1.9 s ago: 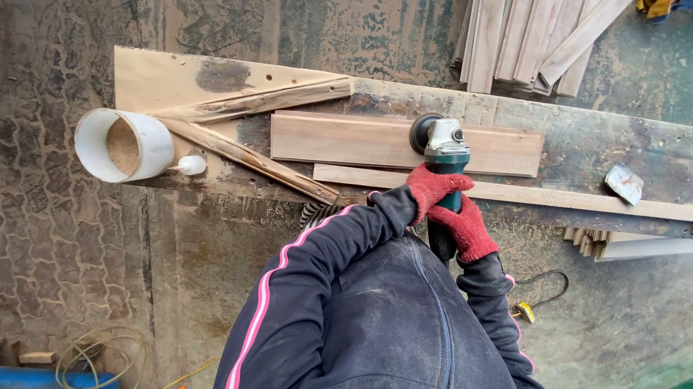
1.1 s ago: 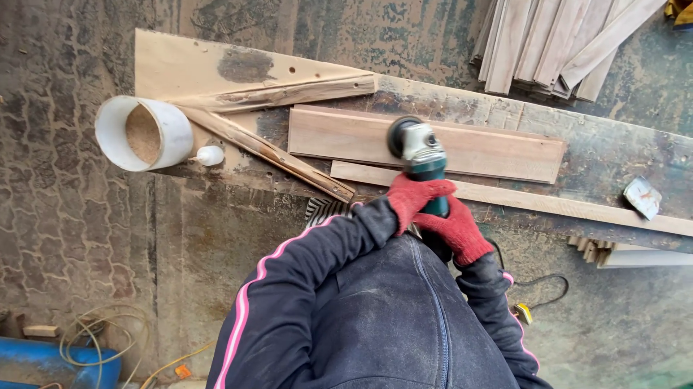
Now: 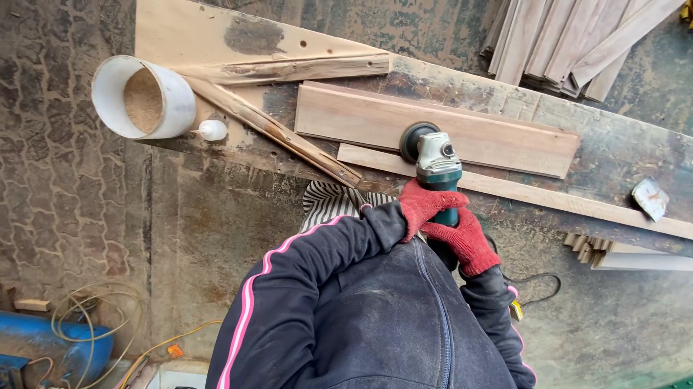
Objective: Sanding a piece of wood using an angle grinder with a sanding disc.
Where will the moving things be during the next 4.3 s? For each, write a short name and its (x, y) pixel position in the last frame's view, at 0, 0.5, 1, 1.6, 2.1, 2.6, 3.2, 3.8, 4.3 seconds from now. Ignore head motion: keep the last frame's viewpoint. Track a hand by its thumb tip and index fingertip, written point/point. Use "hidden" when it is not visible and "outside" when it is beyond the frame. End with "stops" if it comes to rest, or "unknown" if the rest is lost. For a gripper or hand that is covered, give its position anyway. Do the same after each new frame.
teal angle grinder with sanding disc: (440, 184) (375, 146) (418, 141) (450, 150) (401, 145) (470, 163) (469, 162) (447, 159) (456, 150)
left hand: (466, 199)/(452, 193) (399, 151)/(382, 149) (438, 149)/(420, 144) (472, 162)/(454, 154) (424, 153)/(403, 147) (492, 176)/(470, 165) (491, 180)/(473, 166) (476, 175)/(458, 163) (479, 164)/(460, 154)
right hand: (418, 231)/(435, 215) (366, 197)/(387, 176) (399, 187)/(419, 176) (427, 196)/(443, 187) (391, 195)/(407, 172) (445, 205)/(458, 194) (441, 205)/(456, 194) (424, 205)/(439, 191) (429, 192)/(445, 184)

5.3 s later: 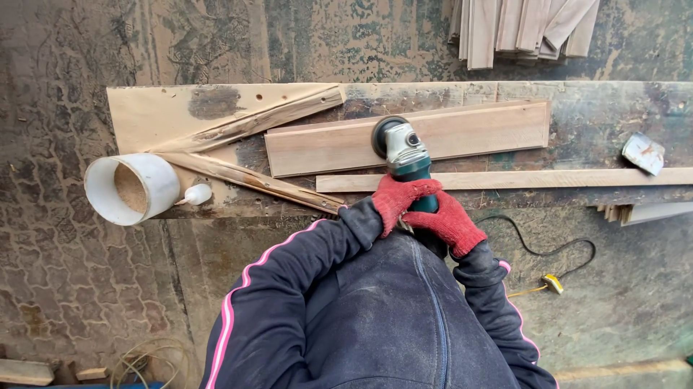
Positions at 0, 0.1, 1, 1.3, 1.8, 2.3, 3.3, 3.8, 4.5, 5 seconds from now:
teal angle grinder with sanding disc: (413, 175) (417, 174) (395, 184) (372, 181) (432, 163) (373, 169) (364, 163) (307, 167) (602, 212) (667, 295)
wide grooved wooden plank: (409, 137) (409, 137) (409, 137) (409, 137) (409, 137) (409, 137) (409, 137) (409, 137) (409, 137) (425, 121)
left hand: (440, 183)/(425, 174) (446, 186)/(429, 175) (418, 193)/(406, 183) (399, 183)/(391, 180) (455, 170)/(434, 161) (402, 171)/(385, 171) (384, 163)/(370, 159) (328, 163)/(316, 165) (640, 247)/(599, 203) (505, 142)/(501, 72)
right hand: (401, 220)/(417, 202) (405, 218)/(422, 202) (386, 229)/(396, 203) (376, 229)/(384, 201) (417, 209)/(431, 194) (370, 216)/(386, 195) (362, 210)/(376, 189) (315, 213)/(330, 188) (545, 228)/(556, 214) (637, 302)/(642, 282)

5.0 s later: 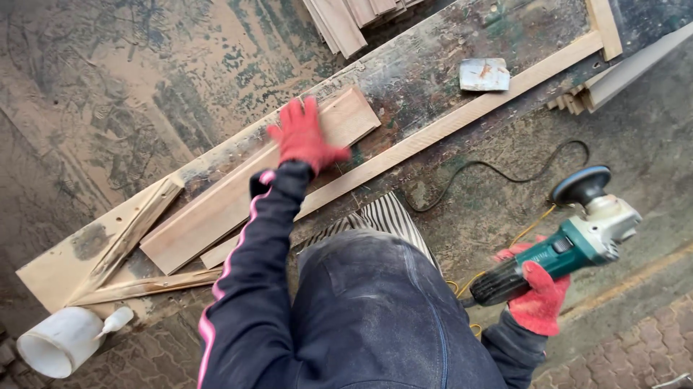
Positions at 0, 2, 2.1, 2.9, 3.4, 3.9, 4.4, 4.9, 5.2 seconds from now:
teal angle grinder with sanding disc: (565, 249) (502, 211) (496, 213) (508, 218) (527, 208) (506, 204) (333, 219) (253, 229) (268, 210)
wide grooved wooden plank: (263, 179) (273, 198) (266, 202) (255, 191) (258, 204) (254, 197) (211, 214) stops
left hand: (353, 155)/(312, 99) (228, 258)/(227, 245) (224, 258)/(217, 248) (277, 209)/(239, 173) (272, 218)/(244, 188) (386, 180)/(381, 159) (345, 249)/(343, 204) (257, 236)/(269, 213) (280, 212)/(287, 194)
right hand: (530, 271)/(544, 240) (485, 240)/(483, 198) (478, 241)/(476, 199) (493, 245)/(491, 204) (509, 236)/(506, 195) (491, 234)/(487, 193) (343, 253)/(344, 230) (261, 280)/(273, 251) (263, 264)/(278, 239)

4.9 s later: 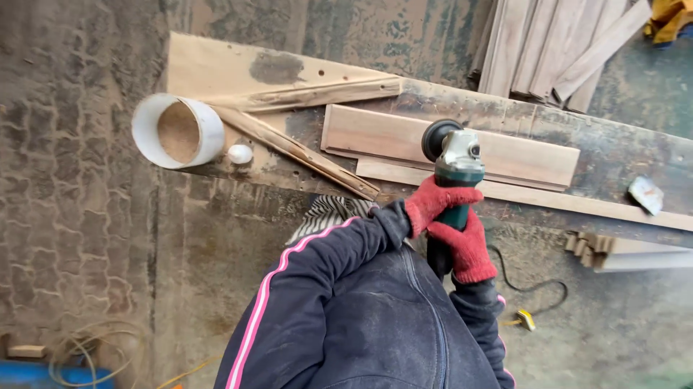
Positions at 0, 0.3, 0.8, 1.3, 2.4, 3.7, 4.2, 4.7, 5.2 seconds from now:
teal angle grinder with sanding disc: (455, 187) (468, 180) (460, 178) (425, 166) (428, 160) (443, 162) (449, 161) (445, 157) (441, 156)
left hand: (486, 199)/(472, 184) (491, 192)/(476, 179) (480, 184)/(467, 175) (443, 168)/(434, 163) (443, 164)/(436, 160) (462, 166)/(453, 161) (469, 165)/(460, 163) (465, 161)/(455, 158) (457, 158)/(448, 157)
right hand: (423, 233)/(442, 216) (431, 220)/(450, 209) (430, 219)/(447, 206) (400, 210)/(418, 195) (398, 204)/(416, 194) (418, 202)/(434, 195) (426, 201)/(442, 194) (418, 198)/(434, 191) (415, 196)/(429, 189)

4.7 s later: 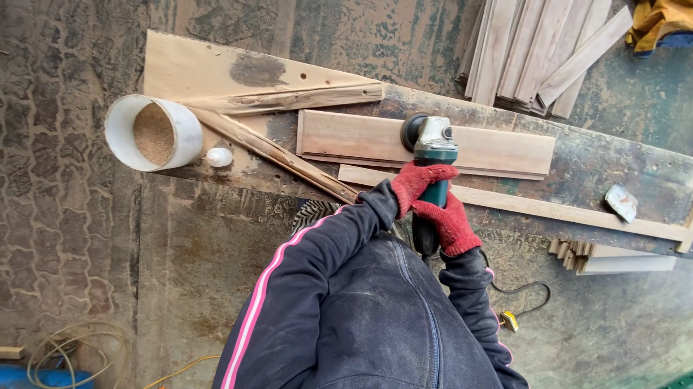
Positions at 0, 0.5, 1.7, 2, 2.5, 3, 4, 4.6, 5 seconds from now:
teal angle grinder with sanding disc: (434, 166) (431, 166) (348, 163) (387, 163) (384, 165) (352, 167) (367, 161) (391, 171) (346, 177)
left hand: (454, 171)/(444, 167) (447, 169)/(437, 166) (369, 161)/(363, 161) (408, 166)/(400, 161) (406, 167)/(398, 162) (358, 176)/(365, 170) (386, 163)/(379, 156) (408, 175)/(402, 167) (361, 180)/(359, 173)
right hand: (408, 206)/(423, 199) (404, 204)/(418, 197) (335, 212)/(354, 194) (369, 207)/(386, 194) (368, 212)/(383, 198) (341, 210)/(360, 194) (350, 207)/(368, 195) (373, 216)/(388, 204) (341, 226)/(358, 206)

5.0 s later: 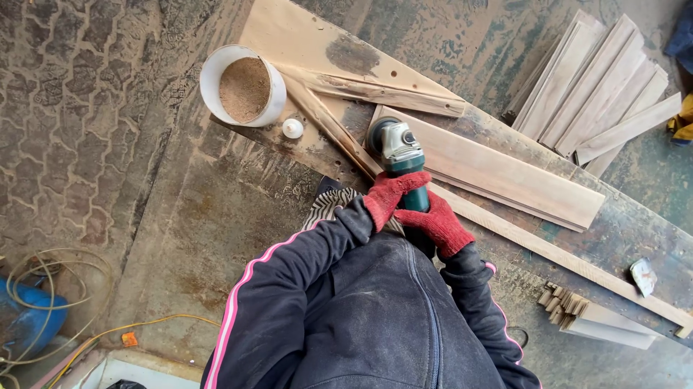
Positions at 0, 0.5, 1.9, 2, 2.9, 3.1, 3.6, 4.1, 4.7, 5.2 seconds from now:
teal angle grinder with sanding disc: (407, 172) (468, 188) (412, 179) (411, 176) (447, 177) (471, 186) (417, 168) (430, 173) (490, 194) (425, 184)
left hand: (426, 178)/(420, 172) (487, 196)/(475, 187) (435, 186)/(431, 180) (431, 193)/(429, 182) (468, 185)/(455, 177) (491, 196)/(478, 187) (441, 174)/(429, 171) (453, 187)/(443, 176) (509, 206)/(493, 196) (450, 193)/(437, 187)
right hand: (391, 218)/(406, 203) (436, 222)/(448, 219) (393, 222)/(408, 210) (391, 219)/(406, 208) (415, 213)/(429, 211) (434, 212)/(444, 215) (392, 205)/(406, 201) (406, 205)/(419, 204) (452, 214)/(458, 222) (406, 223)/(418, 216)

